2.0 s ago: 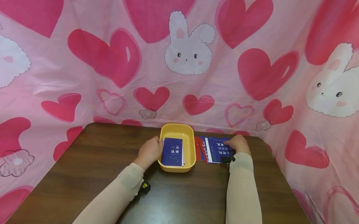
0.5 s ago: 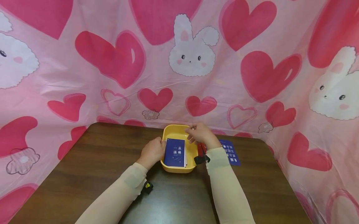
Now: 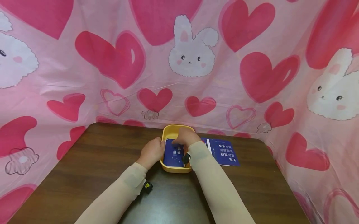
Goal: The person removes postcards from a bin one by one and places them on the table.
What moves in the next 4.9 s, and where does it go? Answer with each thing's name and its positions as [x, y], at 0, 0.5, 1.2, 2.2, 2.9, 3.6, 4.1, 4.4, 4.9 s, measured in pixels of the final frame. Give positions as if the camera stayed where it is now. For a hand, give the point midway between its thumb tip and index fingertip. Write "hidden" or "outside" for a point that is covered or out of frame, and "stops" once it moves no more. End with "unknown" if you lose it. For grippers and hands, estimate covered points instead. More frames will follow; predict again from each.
blue postcard with four small white characters: [174, 153] [176, 153] [180, 143] [216, 136] [230, 146] [225, 151] stops
right hand: [174, 143] [176, 146] [182, 131] [216, 124] [233, 137] [229, 142] [228, 138] [218, 132] [199, 125]

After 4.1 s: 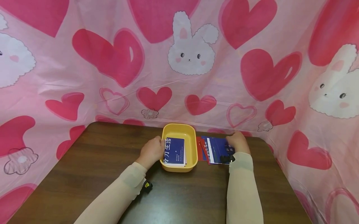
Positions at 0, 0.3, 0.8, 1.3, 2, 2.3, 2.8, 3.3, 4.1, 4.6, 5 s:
blue postcard with large white calligraphy: [174, 151] [174, 151] [174, 151] [174, 151] [173, 151] [176, 149] [182, 141] [204, 135] [225, 138] [232, 145] [229, 150]
right hand: [229, 137] [218, 131] [199, 124] [179, 134] [178, 146] [181, 140] [186, 131] [207, 125] [229, 128] [236, 137] [236, 144]

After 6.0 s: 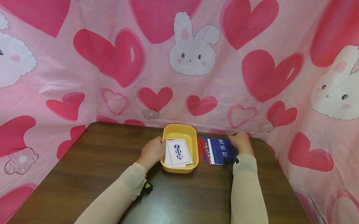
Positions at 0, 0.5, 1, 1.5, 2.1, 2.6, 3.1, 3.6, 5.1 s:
white postcard with blue emblem and border: [178, 152] [178, 152] [178, 152] [178, 152] [178, 153] [182, 148] [191, 140] [211, 132] [224, 150]
right hand: [230, 138] [213, 128] [192, 130] [182, 137] [178, 145] [183, 135] [196, 132] [216, 124] [229, 147]

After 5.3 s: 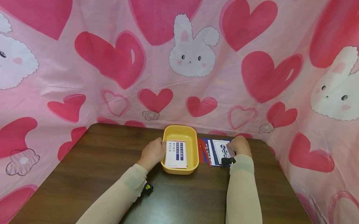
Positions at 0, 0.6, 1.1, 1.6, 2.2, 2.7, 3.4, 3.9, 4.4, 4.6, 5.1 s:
white postcard with blue text stripes: [176, 154] [176, 154] [176, 154] [176, 154] [176, 155] [183, 146] [208, 136] [230, 140] [231, 146] [231, 147] [229, 150]
right hand: [230, 147] [213, 133] [184, 134] [176, 144] [178, 147] [183, 133] [210, 125] [233, 132] [236, 140] [236, 142] [236, 145]

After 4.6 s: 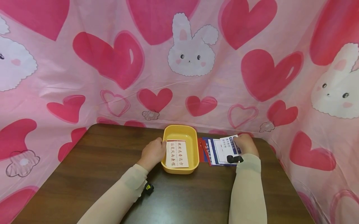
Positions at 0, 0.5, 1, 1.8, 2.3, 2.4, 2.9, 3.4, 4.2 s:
cream postcard with red calligraphy: [177, 154] [177, 154] [177, 154] [177, 154] [177, 154] [177, 154] [177, 154] [179, 152] [192, 135]
right hand: [236, 142] [237, 144] [229, 136] [190, 132] [180, 139] [180, 141] [177, 147] [181, 142] [198, 124]

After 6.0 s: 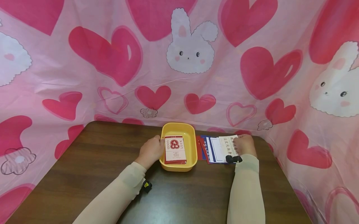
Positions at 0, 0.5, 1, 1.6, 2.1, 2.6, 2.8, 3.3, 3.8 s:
red and cream good luck postcard: [175, 149] [175, 149] [175, 149] [175, 149] [175, 149] [176, 150] [176, 150] [176, 146] [177, 141]

